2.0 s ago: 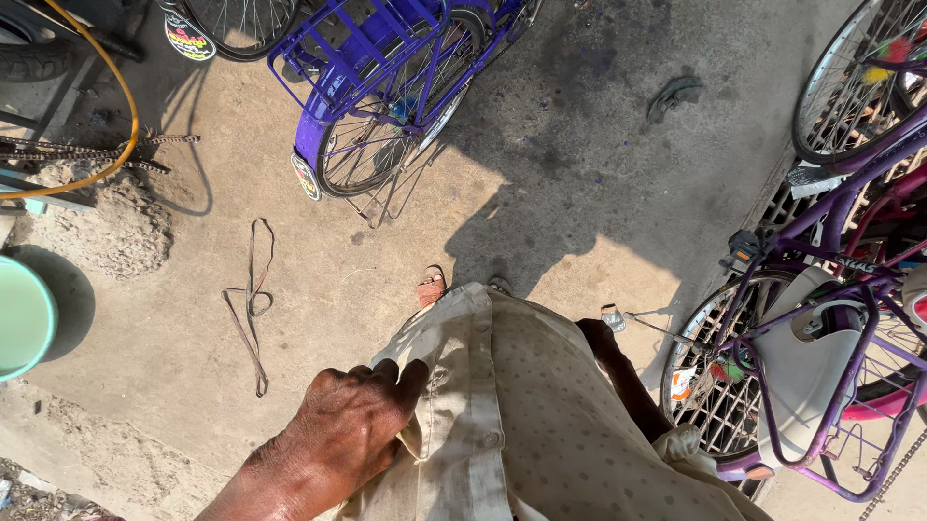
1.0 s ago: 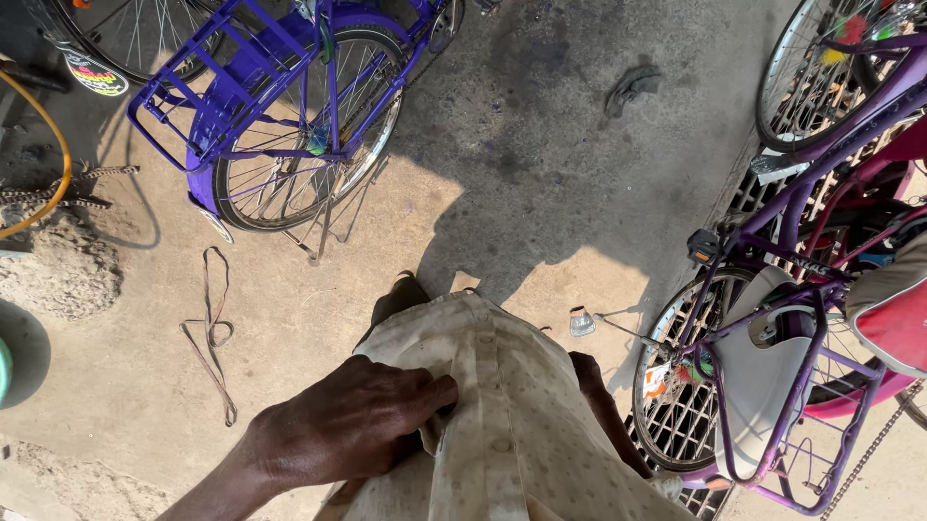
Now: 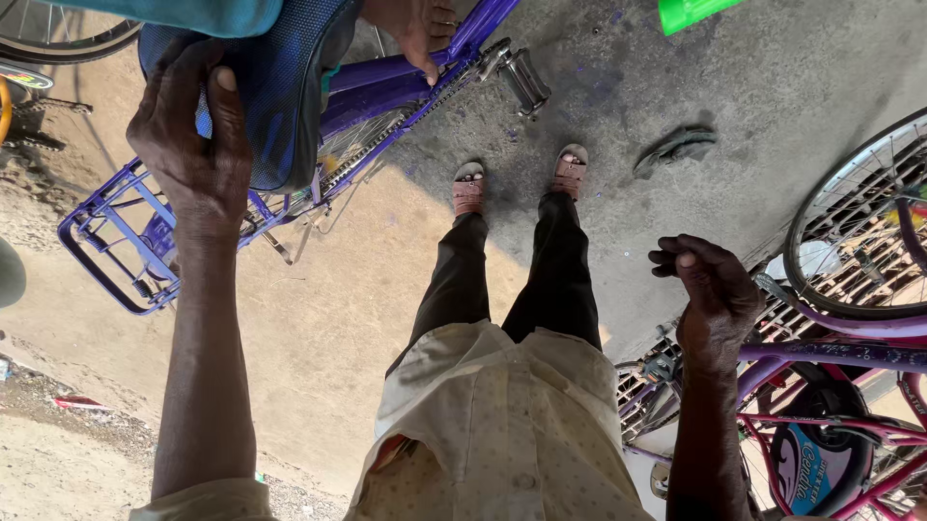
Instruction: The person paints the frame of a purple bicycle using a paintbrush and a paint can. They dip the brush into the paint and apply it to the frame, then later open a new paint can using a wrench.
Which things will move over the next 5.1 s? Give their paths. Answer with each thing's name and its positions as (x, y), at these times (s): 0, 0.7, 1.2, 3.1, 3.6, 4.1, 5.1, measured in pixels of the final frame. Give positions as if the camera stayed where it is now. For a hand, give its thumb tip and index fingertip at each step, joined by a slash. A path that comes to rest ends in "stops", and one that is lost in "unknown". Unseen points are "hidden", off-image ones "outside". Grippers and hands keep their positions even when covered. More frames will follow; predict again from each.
left hand: (214, 72)/(209, 55) (229, 113)/(189, 94) (256, 99)/(240, 88) unknown
right hand: (684, 254)/(682, 238) (657, 163)/(633, 155) (640, 205)/(624, 192) (807, 182)/(795, 185) outside outside outside

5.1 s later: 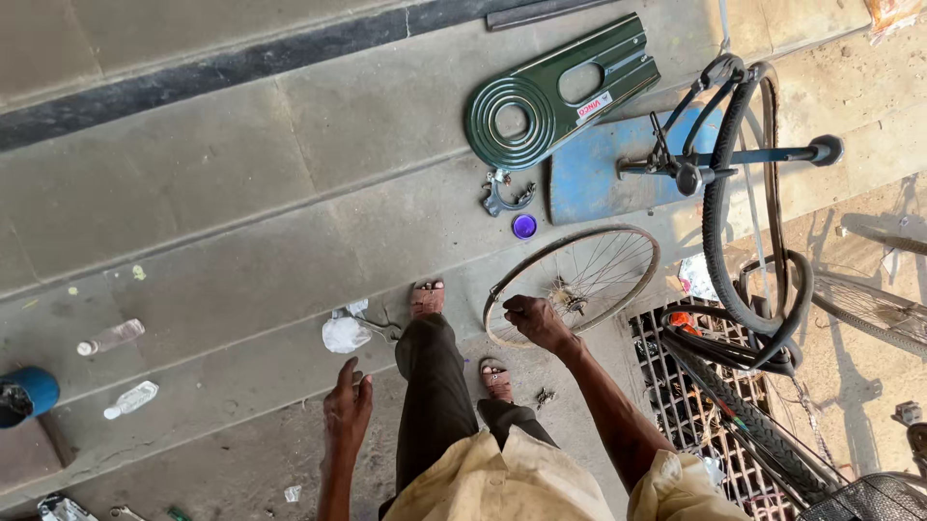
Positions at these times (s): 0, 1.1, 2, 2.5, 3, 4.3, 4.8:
left hand: (368, 373)/(352, 353) outside outside outside outside outside outside
right hand: (509, 311)/(507, 302) outside outside outside outside unknown

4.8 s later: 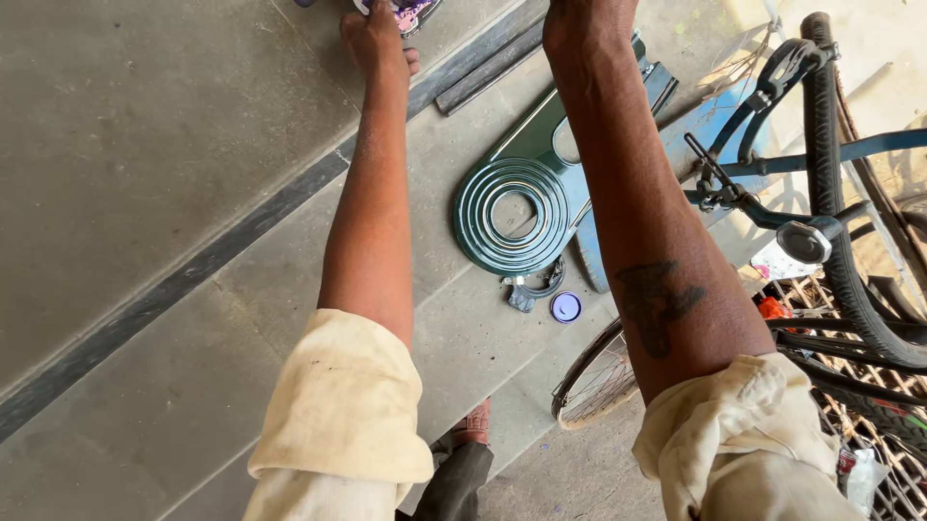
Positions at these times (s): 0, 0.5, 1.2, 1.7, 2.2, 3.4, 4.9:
paintbrush with black handle: hidden hidden (637, 143) outside outside outside outside
paint-stained tub holding purple paint can and screwdriver: (400, 12) (386, 24) (430, 109) (666, 471) outside outside outside
left hand: outside/(380, 19) (374, 34)/(355, 52) (388, 162)/(392, 178) (577, 488)/(574, 488) outside outside outside

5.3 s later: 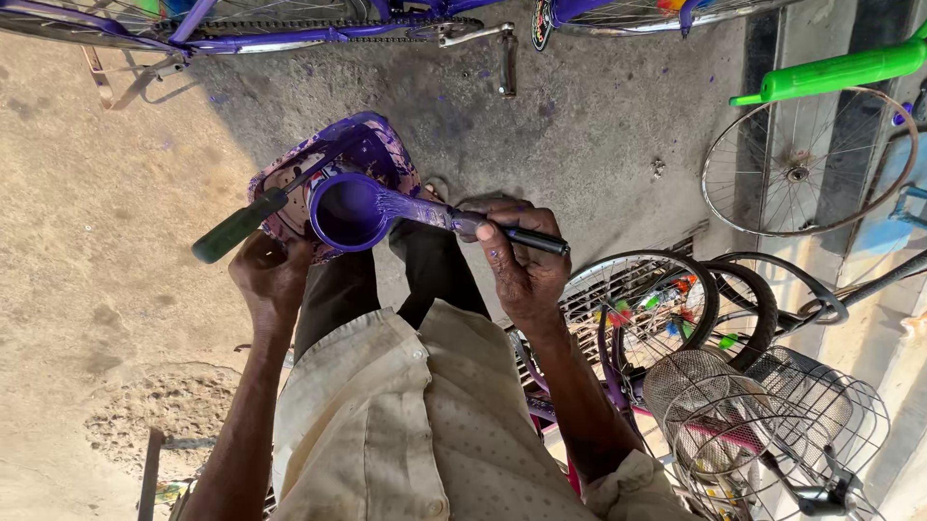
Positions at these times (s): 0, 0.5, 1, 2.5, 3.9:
paintbrush with black handle: (469, 224) (513, 219) (514, 196) (466, 27) (477, 25)
paint-stained tub holding purple paint can and screwdriver: (336, 190) (379, 201) (377, 199) (324, 189) (329, 182)
left hand: (299, 245)/(292, 255) (338, 247)/(334, 253) (343, 242)/(340, 240) (306, 226)/(303, 223) (313, 224)/(312, 224)
right hand: (489, 230)/(498, 219) (540, 218)/(541, 212) (538, 193)/(543, 190) (468, 29)/(470, 29) (479, 26)/(484, 22)

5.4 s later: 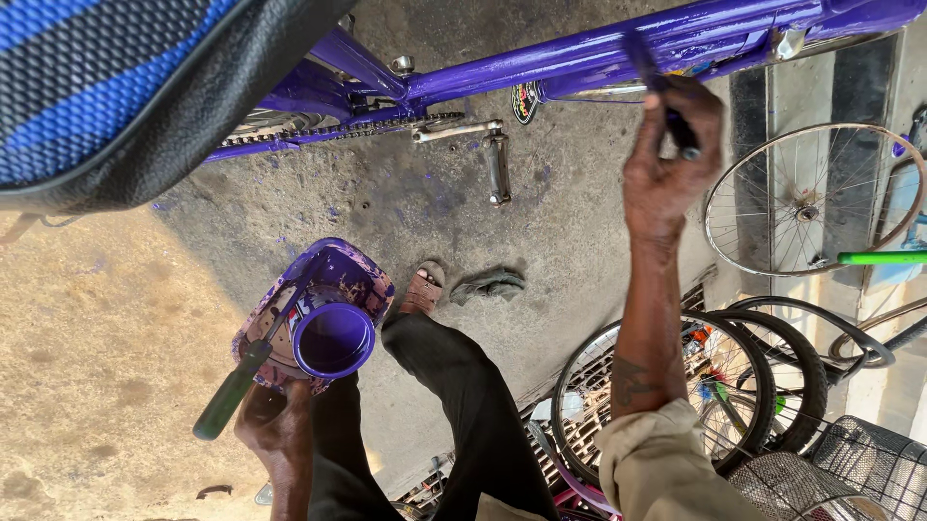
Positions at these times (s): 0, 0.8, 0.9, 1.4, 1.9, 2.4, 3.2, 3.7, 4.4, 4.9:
paintbrush with black handle: (660, 95) (695, 79) (768, 74) (808, 99) (696, 123) (656, 57) (821, 25) (742, 54) (501, 138) (661, 237)
paint-stained tub holding purple paint can and screwdriver: (316, 317) (339, 306) (344, 307) (354, 306) (337, 303) (347, 303) (352, 303) (346, 302) (346, 317) (353, 386)
left hand: (297, 382)/(293, 376) (314, 363)/(312, 371) (319, 361)/(316, 377) (329, 360)/(322, 365) (312, 361)/(308, 360) (319, 365)/(316, 360) (327, 362)/(314, 346) (321, 366)/(312, 351) (315, 386)/(313, 394) (309, 465)/(306, 488)
right hand: (641, 99)/(646, 98) (705, 86)/(715, 88) (752, 72)/(762, 73) (835, 110)/(855, 106) (745, 128)/(746, 122) (650, 65)/(667, 58) (802, 17)/(823, 18) (720, 60)/(737, 61) (478, 125)/(484, 120) (655, 245)/(677, 237)

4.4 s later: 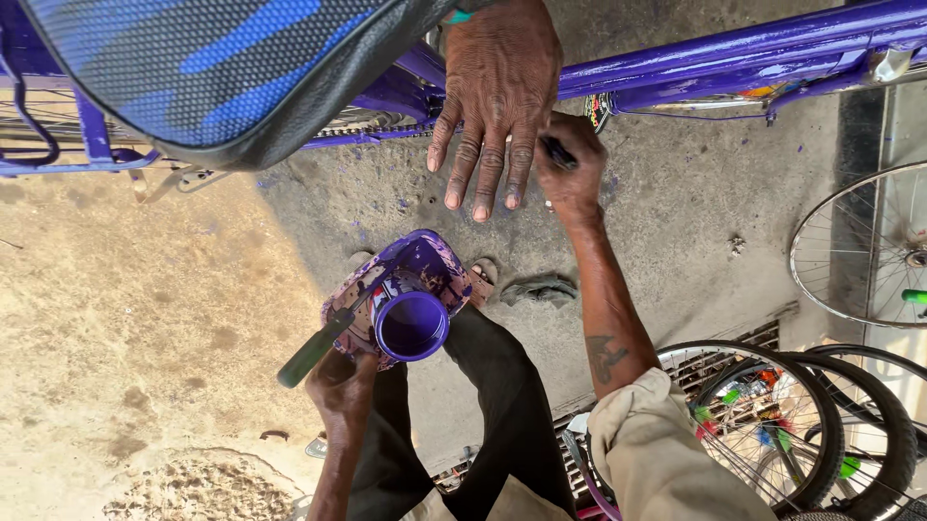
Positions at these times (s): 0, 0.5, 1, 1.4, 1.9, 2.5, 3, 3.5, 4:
paintbrush with black handle: (556, 151) (695, 261) (730, 475) outside outside outside outside outside outside
paint-stained tub holding purple paint can and screwdriver: (398, 298) (396, 357) (356, 429) (349, 466) outside outside outside outside outside
left hand: (365, 354)/(363, 360) (352, 418)/(347, 436) (280, 498)/(263, 504) outside/(248, 510) outside outside outside outside outside
right hand: (536, 137)/(542, 133) (689, 268)/(712, 263) (743, 503)/(760, 492) outside outside outside outside outside outside

